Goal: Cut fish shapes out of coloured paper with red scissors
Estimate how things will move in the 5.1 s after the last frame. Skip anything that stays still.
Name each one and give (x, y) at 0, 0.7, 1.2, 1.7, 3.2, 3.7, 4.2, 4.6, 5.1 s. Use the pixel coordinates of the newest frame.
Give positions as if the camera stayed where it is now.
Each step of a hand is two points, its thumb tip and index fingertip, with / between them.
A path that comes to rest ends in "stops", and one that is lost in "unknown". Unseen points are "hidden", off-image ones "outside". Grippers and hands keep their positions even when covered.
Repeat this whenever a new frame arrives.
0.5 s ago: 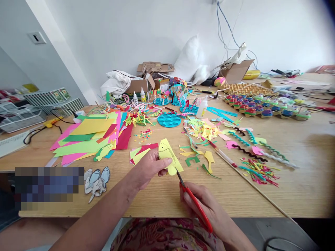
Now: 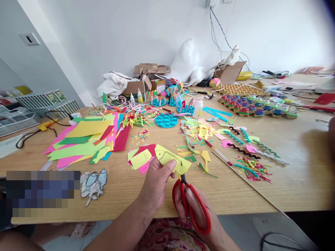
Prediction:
red scissors: (188, 197) (189, 195) (189, 194) (188, 194) (203, 176) (201, 173) (211, 159) (201, 156) (198, 158)
yellow paper with a fish outline: (172, 160) (175, 164) (175, 164) (174, 164) (174, 156) (171, 157) (182, 155) (177, 156) (176, 153)
left hand: (178, 160)/(174, 161) (183, 162)/(179, 168) (183, 163)/(182, 164) (183, 163)/(180, 163) (187, 158)/(184, 156) (180, 160)/(179, 167) (184, 165)/(185, 156) (182, 166)/(184, 157) (181, 159)/(182, 160)
right hand: (183, 187)/(175, 202) (184, 185)/(178, 201) (183, 185)/(183, 204) (183, 184)/(184, 203) (197, 167)/(191, 180) (187, 173)/(191, 178) (190, 163)/(191, 159) (184, 160)/(186, 158) (181, 158)/(185, 157)

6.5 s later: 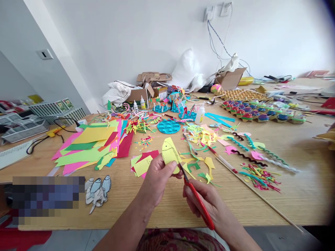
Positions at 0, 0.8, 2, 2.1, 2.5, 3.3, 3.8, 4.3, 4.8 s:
yellow paper with a fish outline: (170, 153) (170, 154) (169, 156) (169, 156) (172, 159) (174, 166) stops
left hand: (178, 162)/(183, 162) (178, 162)/(183, 162) (176, 160)/(173, 161) (176, 160)/(173, 161) (180, 163)/(177, 164) (184, 168)/(180, 167) stops

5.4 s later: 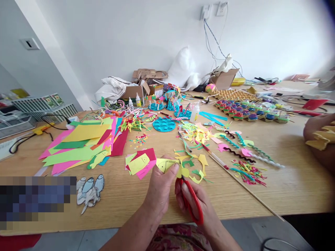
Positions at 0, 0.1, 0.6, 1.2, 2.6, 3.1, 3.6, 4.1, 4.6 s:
yellow paper with a fish outline: (169, 165) (169, 165) (168, 165) (166, 166) (162, 169) stops
left hand: (178, 164)/(176, 167) (178, 164)/(176, 167) (178, 165)/(174, 167) (176, 167)/(172, 164) (173, 174)/(169, 172) (172, 172)/(169, 169) (170, 175)/(169, 171) stops
right hand: (179, 181)/(179, 198) (180, 181)/(180, 199) (179, 183)/(184, 202) (180, 186)/(185, 206) (178, 192)/(191, 209) (178, 193)/(190, 210) (177, 194)/(191, 209) (178, 196)/(194, 209) (177, 198)/(193, 209)

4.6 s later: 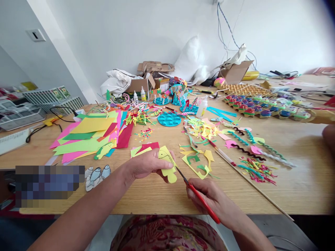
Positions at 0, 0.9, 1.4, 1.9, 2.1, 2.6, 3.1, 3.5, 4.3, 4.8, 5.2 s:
yellow paper with a fish outline: (167, 162) (167, 161) (169, 161) (172, 161) (173, 160) (174, 161) (176, 163) (176, 164) (173, 166) stops
left hand: (177, 168)/(173, 164) (177, 165)/(171, 167) (178, 165)/(174, 167) (184, 164)/(179, 167) (184, 163)/(179, 167) (183, 161)/(179, 166) (185, 164)/(180, 168) (185, 164)/(180, 170) (182, 169)/(175, 172) (181, 169)/(175, 172) (179, 165)/(174, 169)
right hand: (183, 190)/(198, 202) (182, 187)/(195, 203) (184, 185)/(194, 203) (184, 183)/(190, 201) (184, 182)/(191, 202) (184, 182)/(191, 200) (185, 181)/(192, 200) (186, 183)/(193, 203) stops

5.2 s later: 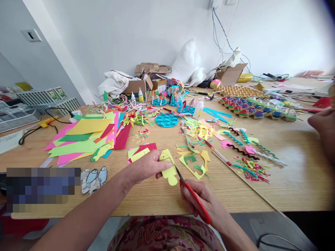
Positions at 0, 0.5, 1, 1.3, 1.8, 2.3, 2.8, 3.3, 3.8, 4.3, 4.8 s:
yellow paper with a fish outline: (169, 167) (171, 167) (172, 168) (171, 169) (171, 170) (171, 170) (173, 170) (173, 171) stops

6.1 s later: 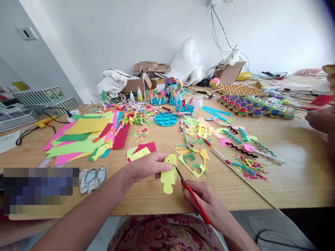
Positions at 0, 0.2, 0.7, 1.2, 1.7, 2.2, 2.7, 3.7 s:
yellow paper with a fish outline: (169, 174) (168, 174) (167, 175) (166, 174) (175, 173) (179, 175) (178, 175) (176, 177)
left hand: (175, 169)/(171, 171) (174, 167)/(172, 169) (173, 170)/(172, 171) (173, 167)/(171, 170) (180, 164)/(178, 169) (181, 165)/(178, 172) (184, 165)/(180, 173) (181, 168)/(179, 173)
right hand: (181, 187)/(193, 204) (181, 187)/(192, 203) (180, 188)/(192, 203) (180, 187)/(192, 203) (183, 184)/(187, 204) (184, 183)/(179, 200) (184, 184)/(185, 204) (183, 184)/(187, 204)

